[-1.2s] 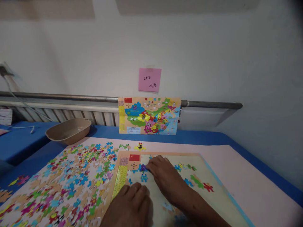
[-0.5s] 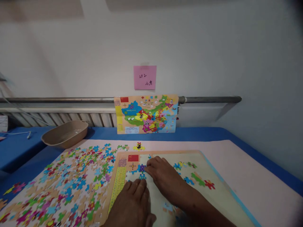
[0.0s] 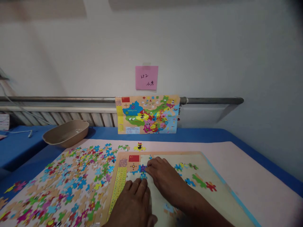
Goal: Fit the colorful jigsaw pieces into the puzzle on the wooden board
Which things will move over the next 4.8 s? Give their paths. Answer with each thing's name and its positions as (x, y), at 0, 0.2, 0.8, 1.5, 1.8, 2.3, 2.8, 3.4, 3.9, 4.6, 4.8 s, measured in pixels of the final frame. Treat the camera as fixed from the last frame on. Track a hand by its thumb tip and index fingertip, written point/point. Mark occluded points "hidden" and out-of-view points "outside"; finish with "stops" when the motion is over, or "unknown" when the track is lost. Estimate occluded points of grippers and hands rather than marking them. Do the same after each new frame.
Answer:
light blue jigsaw piece: (143, 177) (143, 177) (143, 177) (143, 177) (143, 177) (143, 177) (143, 177) (144, 179) (143, 180) (138, 193) (136, 195)
left hand: (155, 216)/(149, 188) (155, 215)/(149, 188) (154, 214)/(148, 190) (138, 187)/(139, 189) (138, 180)/(138, 182) (137, 179)/(139, 181) (137, 180)/(138, 182) (136, 179)/(138, 182) (135, 180)/(140, 180) (127, 192)/(135, 192) (126, 194)/(133, 195)
right hand: (151, 175)/(146, 174) (150, 175)/(144, 173) (149, 175)/(144, 174) (153, 169)/(150, 171) (153, 170)/(152, 173) (152, 168)/(152, 172) (152, 169)/(153, 173) (151, 179)/(149, 181) (146, 177)/(148, 181) (144, 184)/(143, 190) (142, 186)/(141, 192)

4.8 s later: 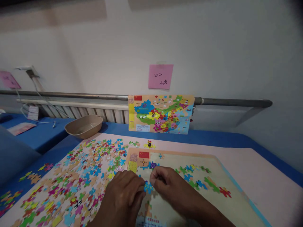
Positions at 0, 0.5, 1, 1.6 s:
light blue jigsaw piece: (149, 187) (144, 182) (144, 183) (146, 188)
left hand: (139, 186)/(145, 188) (135, 183)/(140, 185) (136, 185)/(141, 186) (137, 189)/(140, 192)
right hand: (153, 181)/(152, 187) (153, 188)/(147, 178) (159, 174)/(155, 170) (162, 168)/(161, 172)

